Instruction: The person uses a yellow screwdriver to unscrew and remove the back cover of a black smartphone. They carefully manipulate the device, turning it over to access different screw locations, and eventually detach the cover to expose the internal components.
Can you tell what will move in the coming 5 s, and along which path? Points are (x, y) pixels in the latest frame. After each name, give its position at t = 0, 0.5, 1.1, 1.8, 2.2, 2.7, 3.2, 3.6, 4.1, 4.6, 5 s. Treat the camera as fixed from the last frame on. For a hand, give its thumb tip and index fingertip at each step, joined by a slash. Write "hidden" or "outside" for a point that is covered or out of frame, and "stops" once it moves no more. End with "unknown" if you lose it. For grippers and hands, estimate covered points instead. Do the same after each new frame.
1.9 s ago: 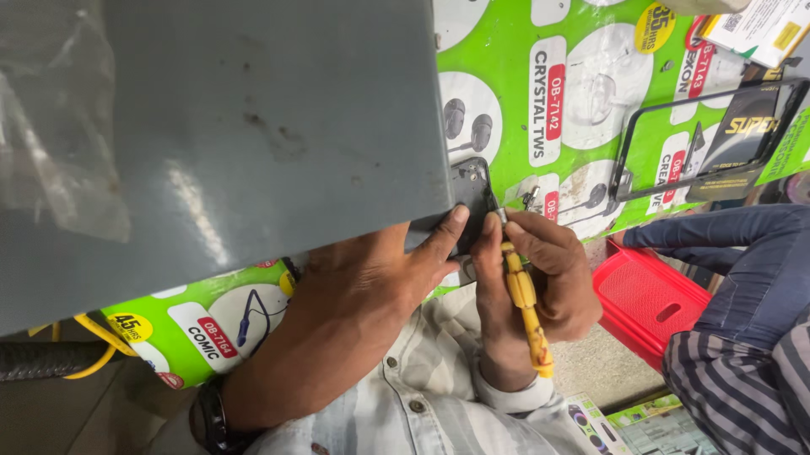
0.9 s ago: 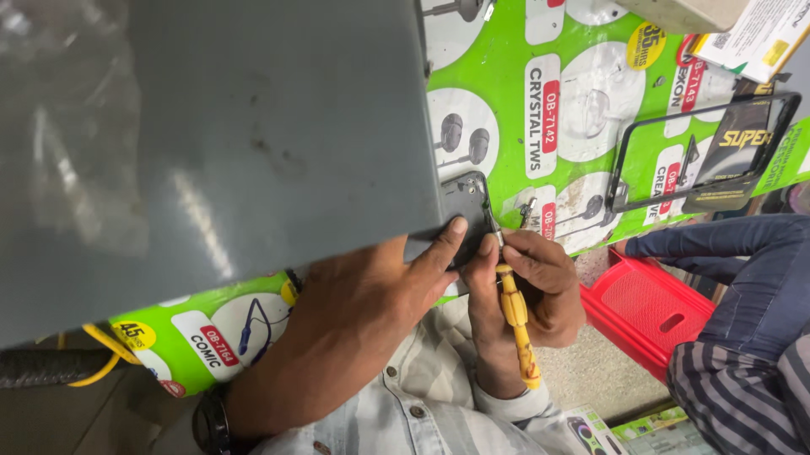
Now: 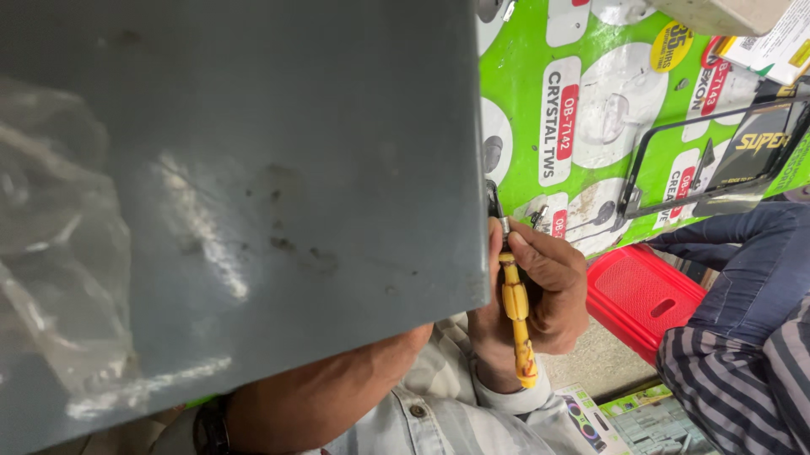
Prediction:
yellow screwdriver: (515, 300) (512, 305) (527, 300) (600, 307) (569, 310) (549, 299) (517, 309) (502, 303) (493, 291) (493, 297) (487, 298)
black smartphone body: (491, 202) (459, 219) (464, 216) (430, 240) (435, 234) (442, 239) (428, 243) (424, 240) (429, 231) (428, 234) (413, 235)
left hand: (390, 270)/(383, 240) (430, 284)/(443, 229) (430, 292)/(440, 244) (455, 282)/(457, 228) (460, 278)/(458, 225) (463, 280)/(464, 233) (459, 277)/(458, 237) (455, 271)/(452, 234) (445, 271)/(435, 238) (410, 282)/(402, 219) (413, 288)/(439, 240)
right hand: (494, 229)/(521, 241) (487, 229)/(514, 247) (500, 229)/(533, 252) (634, 319)/(611, 283) (573, 272)/(593, 270) (524, 248)/(562, 247) (486, 250)/(512, 243) (478, 242)/(498, 241) (472, 233)/(494, 232) (466, 233)/(489, 235) (462, 231)/(486, 241)

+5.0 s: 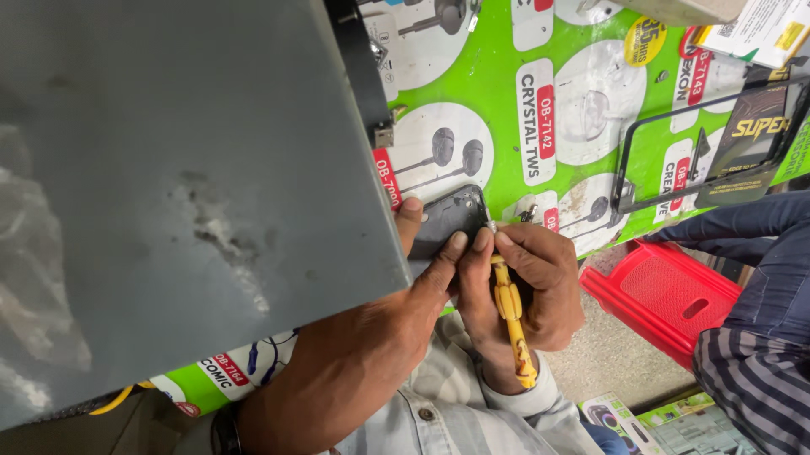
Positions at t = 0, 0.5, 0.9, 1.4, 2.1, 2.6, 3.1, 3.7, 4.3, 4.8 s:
yellow screwdriver: (508, 298) (519, 286) (523, 299) (521, 318) outside outside outside outside outside outside
black smartphone body: (428, 238) (436, 231) (433, 241) (401, 272) outside outside outside outside outside outside
left hand: (431, 291)/(454, 241) (427, 287)/(448, 235) (432, 292)/(451, 244) (441, 323)/(456, 272) outside/(590, 452) outside outside outside outside outside
right hand: (479, 231)/(503, 239) (488, 217)/(513, 221) (493, 230)/(517, 236) (490, 258)/(514, 266) outside outside outside outside outside outside

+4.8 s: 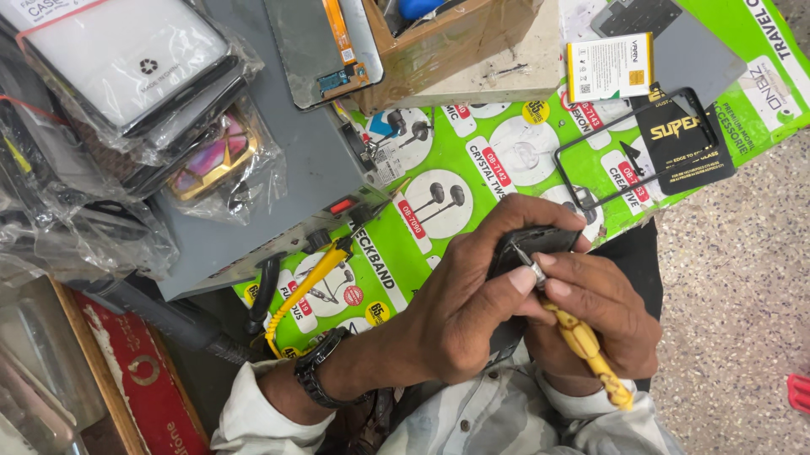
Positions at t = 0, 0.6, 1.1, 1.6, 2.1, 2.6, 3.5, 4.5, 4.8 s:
yellow screwdriver: (576, 332) (562, 334) (558, 339) (556, 338) (572, 359) (567, 358) (553, 311) (561, 212) (555, 204)
black smartphone body: (516, 297) (521, 288) (518, 276) (513, 276) (512, 268) (513, 275) (497, 227) (462, 236) (460, 239)
left hand: (519, 272)/(570, 225) (520, 267)/(562, 224) (526, 264)/(555, 224) (531, 262)/(550, 220) (529, 292)/(544, 227) (521, 299)/(547, 233) (493, 237)/(520, 188) (478, 234)/(520, 152) (482, 228)/(516, 161)
right hand: (520, 289)/(560, 284) (512, 289)/(557, 283) (516, 294)/(565, 282) (520, 295)/(567, 286) (514, 348)/(569, 321) (510, 356)/(567, 323) (514, 292)/(541, 266) (511, 225)/(497, 217) (505, 214)/(503, 226)

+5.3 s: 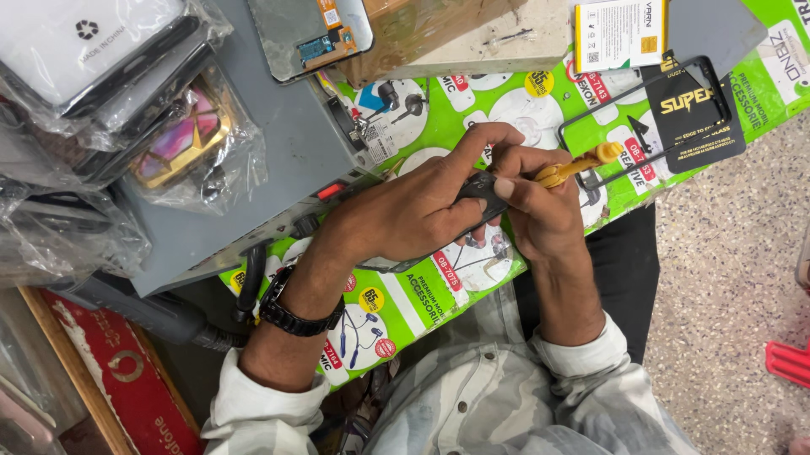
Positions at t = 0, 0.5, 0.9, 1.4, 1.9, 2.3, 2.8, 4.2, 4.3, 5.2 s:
yellow screwdriver: (554, 174) (556, 169) (554, 170) (607, 151) (602, 226) (529, 214) (528, 210) (544, 205) (545, 203) (553, 203)
black smartphone body: (456, 217) (461, 220) (461, 221) (457, 204) (485, 191) stops
left hand: (475, 208)/(510, 136) (480, 215)/(512, 139) (480, 215)/(516, 138) (480, 181)/(515, 96) (484, 162)/(521, 103) (477, 156)/(518, 109) (477, 159)/(519, 105) (503, 142)/(520, 111) stops
right hand: (507, 186)/(501, 200) (518, 197)/(505, 196) (519, 196)/(506, 193) (564, 140)/(521, 141) (592, 177)/(597, 170) (492, 175)/(513, 167) (492, 173)/(516, 165) (518, 157)/(535, 155) (519, 156)/(536, 154) (525, 163)/(544, 158)

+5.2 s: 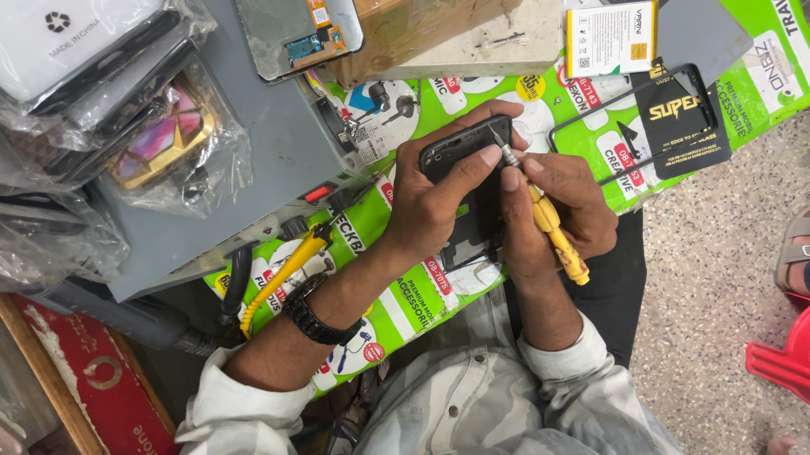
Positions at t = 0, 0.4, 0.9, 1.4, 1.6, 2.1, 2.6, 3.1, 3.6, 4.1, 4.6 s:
yellow screwdriver: (543, 211) (536, 205) (532, 215) (540, 225) (551, 228) (543, 227) (528, 222) (519, 223) (519, 223) (522, 222) (533, 220)
left hand: (492, 151)/(512, 119) (489, 137)/(506, 107) (495, 136)/(514, 111) (464, 162)/(498, 126) (464, 157)/(470, 129) (463, 153)/(476, 143) (461, 152)/(499, 124) (460, 160)/(494, 124) (469, 149)/(494, 126) (463, 156)/(493, 130) (478, 153)/(499, 135)
right hand: (515, 170)/(534, 165) (508, 161)/(530, 156) (505, 168)/(528, 169) (516, 178)/(539, 177) (525, 177)/(549, 176) (515, 178)/(539, 179) (493, 176)/(515, 174) (480, 178)/(506, 177) (483, 175)/(508, 176) (481, 177)/(509, 175) (496, 172)/(525, 174)

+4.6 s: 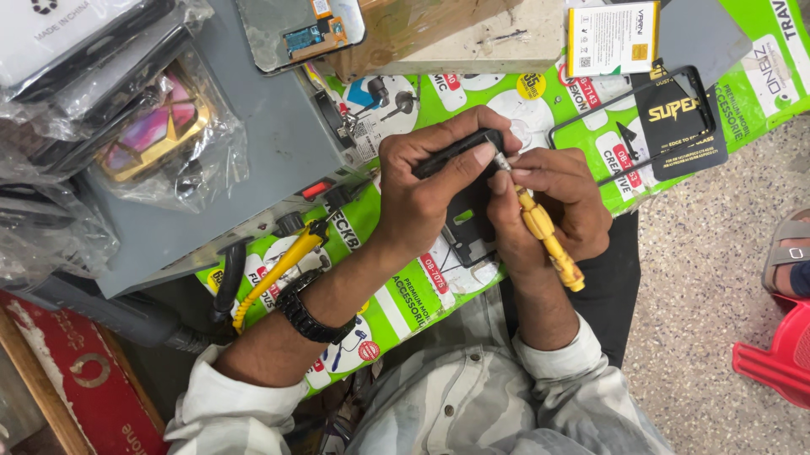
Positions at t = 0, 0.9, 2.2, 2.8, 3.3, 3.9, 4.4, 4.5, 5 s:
yellow screwdriver: (537, 219) (537, 215) (533, 220) (524, 228) (525, 235) (525, 235) (528, 240) (530, 243) (536, 239)
left hand: (482, 149)/(505, 131) (479, 145)/(501, 131) (478, 154)/(503, 132) (482, 148)/(503, 145) (486, 151)/(509, 143) (483, 153)/(505, 140) (488, 158)/(509, 142) stops
right hand: (500, 169)/(529, 172) (500, 169)/(525, 170) (495, 174)/(523, 177) (476, 185)/(519, 178) (478, 194)/(520, 189) (485, 195)/(526, 192) (489, 200)/(523, 195) (499, 199)/(533, 196) (492, 196)/(533, 195)

